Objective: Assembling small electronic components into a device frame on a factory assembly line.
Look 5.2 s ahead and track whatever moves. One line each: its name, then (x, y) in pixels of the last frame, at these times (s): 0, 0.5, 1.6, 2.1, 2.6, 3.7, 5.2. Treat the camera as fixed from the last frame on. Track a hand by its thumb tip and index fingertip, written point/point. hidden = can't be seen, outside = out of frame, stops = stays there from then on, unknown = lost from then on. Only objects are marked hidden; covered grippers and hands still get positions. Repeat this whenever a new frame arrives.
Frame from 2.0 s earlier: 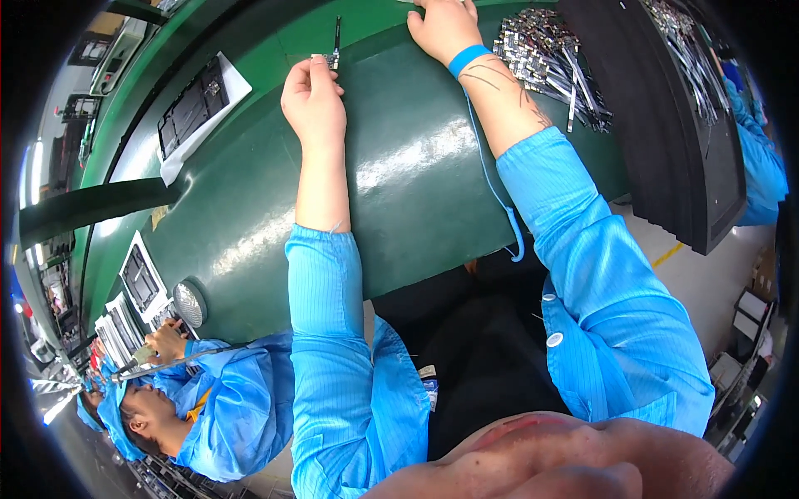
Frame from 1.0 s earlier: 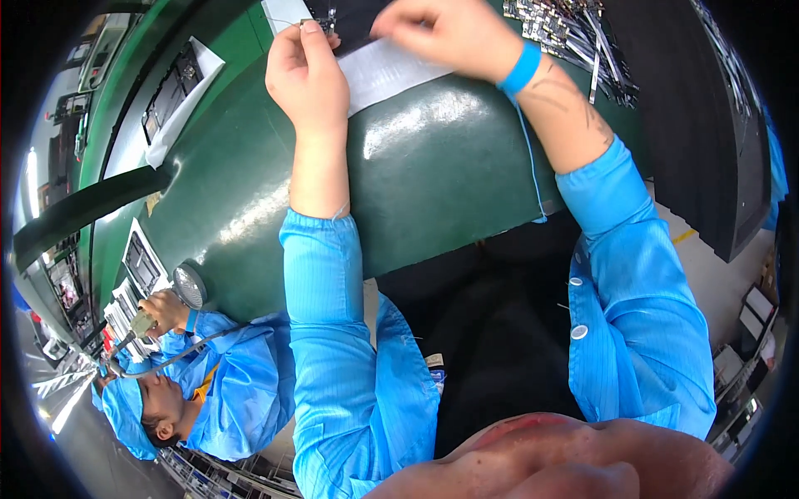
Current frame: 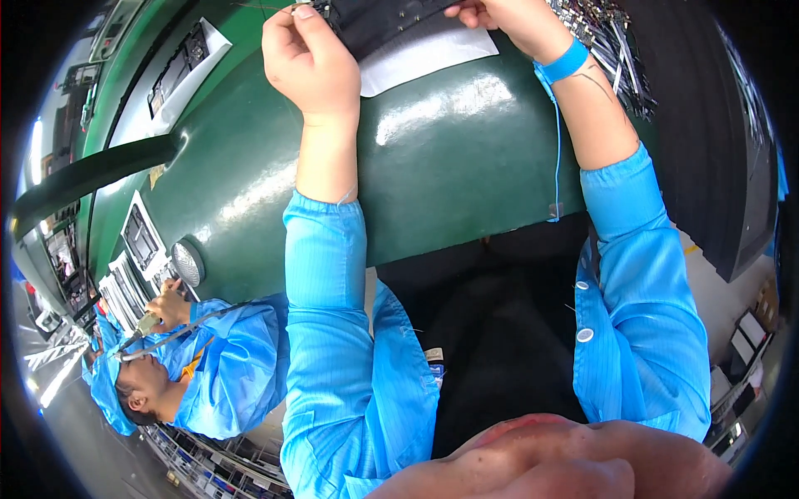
black device frame: (387, 19) (397, 36) (396, 44) stops
small circuit board with ribbon cable: (323, 9) (414, 19) hidden hidden (404, 17) (409, 22) (409, 25)
left hand: (304, 11)/(310, 15) (396, 8)/(400, 16) (382, 18)/(375, 12) (395, 19)/(388, 12) (389, 14)/(383, 9) (396, 19)/(394, 14) (396, 22)/(394, 17)
right hand: outside (441, 33)/(457, 38) (419, 19)/(416, 20) (420, 20)/(418, 20) (417, 18)/(416, 18) (425, 20)/(425, 19) (428, 29)/(427, 26)

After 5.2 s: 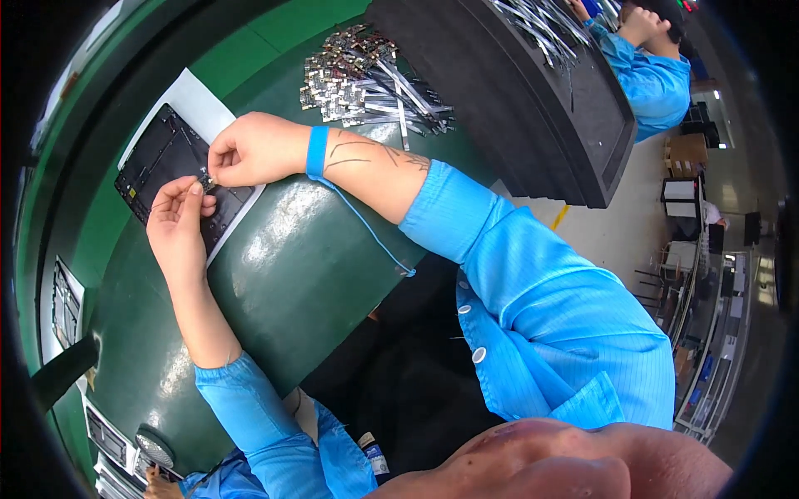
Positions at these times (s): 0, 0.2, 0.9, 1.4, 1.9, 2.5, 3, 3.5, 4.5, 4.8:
black device frame: (172, 165) (172, 165) (172, 165) (172, 165) (172, 165) (172, 165) (172, 165) (212, 230) (195, 249) (188, 255)
white foam sheet: (200, 106) (200, 106) (200, 106) (200, 106) (200, 106) (200, 106) (200, 106) (200, 106) (213, 249) (207, 255)
small circuit board with ribbon cable: (206, 182) (203, 179) (208, 178) (211, 180) hidden hidden hidden (212, 231) (209, 238) (202, 241)
right hand: (219, 180)/(220, 175) (217, 179)/(219, 174) (216, 173)/(218, 172) (214, 171)/(219, 172) (216, 171)/(217, 174) (213, 174)/(212, 176) (203, 170)/(206, 167) (210, 217)/(208, 205) (206, 222)/(165, 172) (199, 225)/(156, 188)

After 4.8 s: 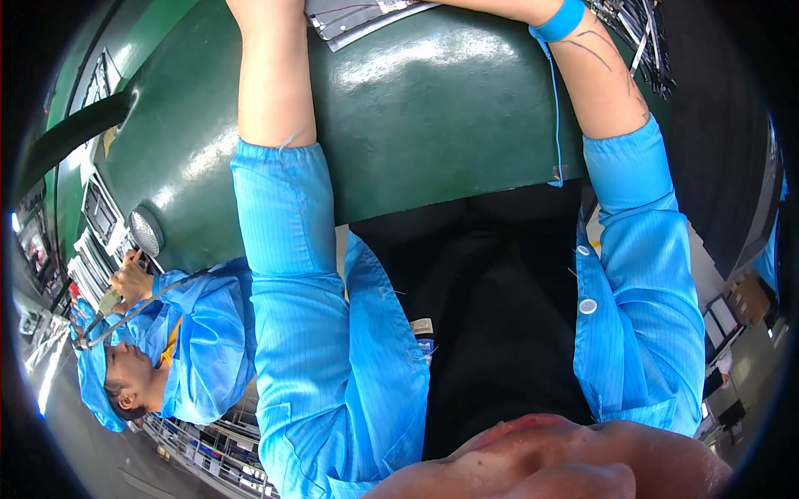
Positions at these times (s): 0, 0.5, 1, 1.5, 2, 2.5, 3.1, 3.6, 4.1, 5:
black device frame: (350, 12) outside outside (173, 6) outside outside stops
white foam sheet: (368, 27) (335, 6) (159, 11) (151, 29) (149, 22) (157, 30) stops

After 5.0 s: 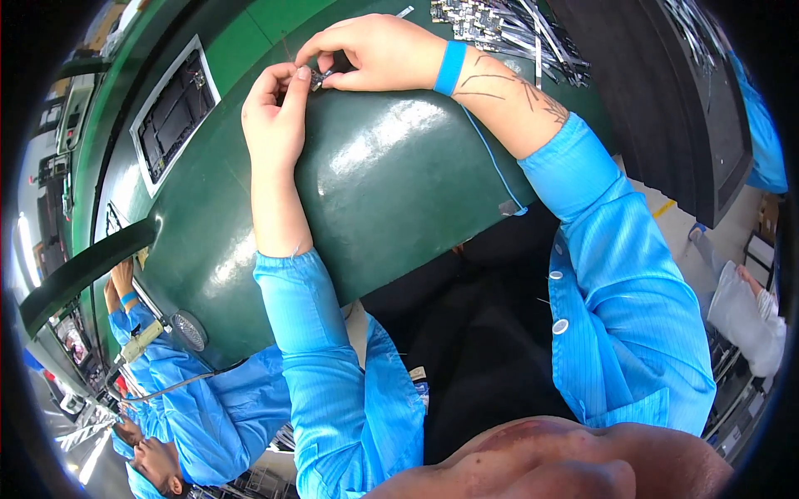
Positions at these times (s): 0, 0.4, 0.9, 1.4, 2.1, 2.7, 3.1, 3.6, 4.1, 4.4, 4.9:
small circuit board with ribbon cable: (317, 79) (319, 68) (315, 46) (331, 43) (341, 36) (346, 30) (347, 25) (361, 24) (378, 19) (379, 17) (369, 8)
left hand: (305, 70)/(303, 67) (304, 63)/(304, 65) (305, 54)/(304, 53) (320, 50)/(316, 48) (329, 44)/(324, 42) (336, 40)/(331, 33) (340, 36)/(335, 26) (351, 32)/(347, 23) (370, 27)/(367, 18) (372, 24)/(368, 17) (364, 16)/(358, 9)
right hand: (331, 77)/(304, 61) (336, 58)/(316, 34) (346, 37)/(337, 20) (349, 44)/(342, 29) (362, 32)/(355, 22) (372, 26)/(363, 17) (377, 23)/(367, 11) (392, 13)/outside outside outside outside

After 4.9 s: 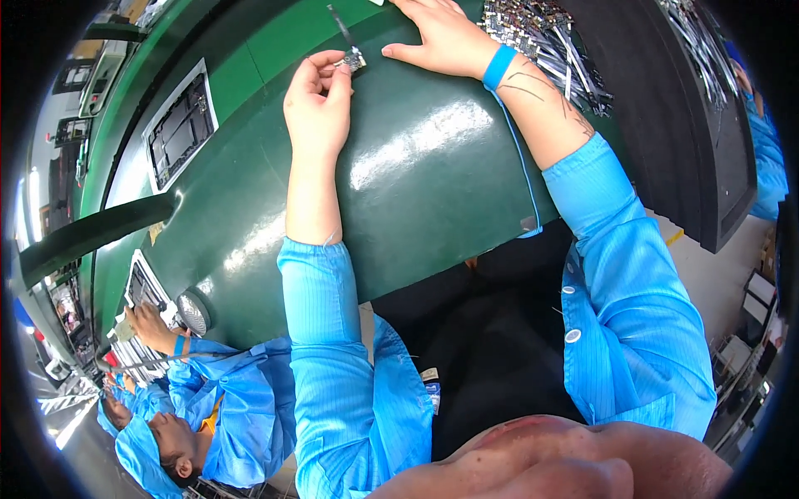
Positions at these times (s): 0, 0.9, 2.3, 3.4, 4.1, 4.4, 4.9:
small circuit board with ribbon cable: (353, 59) (282, 52) hidden hidden hidden hidden (376, 52)
white foam sheet: (377, 2) (397, 78) stops
left hand: (347, 68)/(343, 59) (275, 69)/(264, 65) (352, 49)/(353, 37) (361, 51)/(364, 41) stops
right hand: (390, 47)/outside (394, 176)/(350, 140) (401, 48)/(405, 44) (392, 45)/(393, 47) (395, 45)/(397, 45) (387, 44)/(388, 47) (387, 45)/(385, 47)

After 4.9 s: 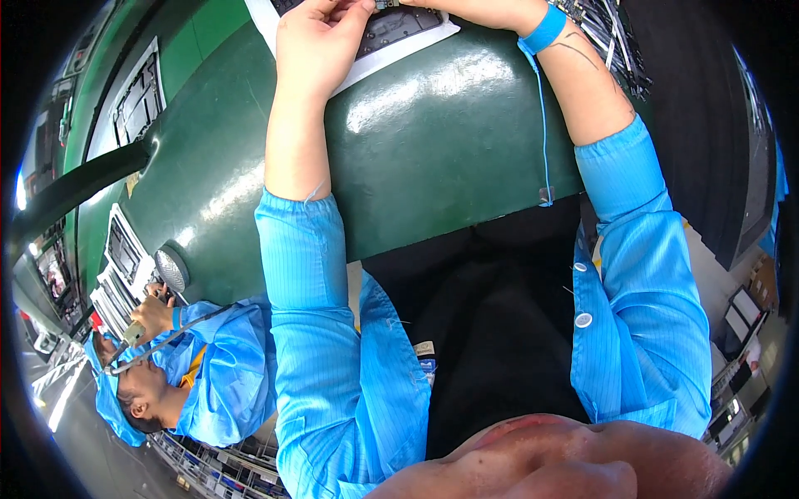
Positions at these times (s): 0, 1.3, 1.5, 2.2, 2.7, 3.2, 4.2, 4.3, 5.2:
small circuit board with ribbon cable: (386, 4) (380, 0) (376, 7) (363, 33) (356, 35) (352, 35) hidden hidden hidden
black device frame: (381, 25) (381, 25) (381, 25) (348, 28) (329, 38) (329, 35) (211, 25) (199, 31) (201, 31)
white foam sheet: (399, 52) (399, 52) (399, 52) (399, 52) (399, 52) (399, 52) (289, 16) (278, 13) (197, 52)
left hand: (369, 2)/outside outside outside outside (269, 8)/(254, 5) (282, 1)/outside (235, 20)/(232, 5) (241, 25)/(224, 14) (240, 17)/(234, 1)
right hand: outside outside outside (375, 16)/(382, 7) (368, 24)/(367, 6) (367, 23)/outside outside outside (348, 16)/(338, 3)

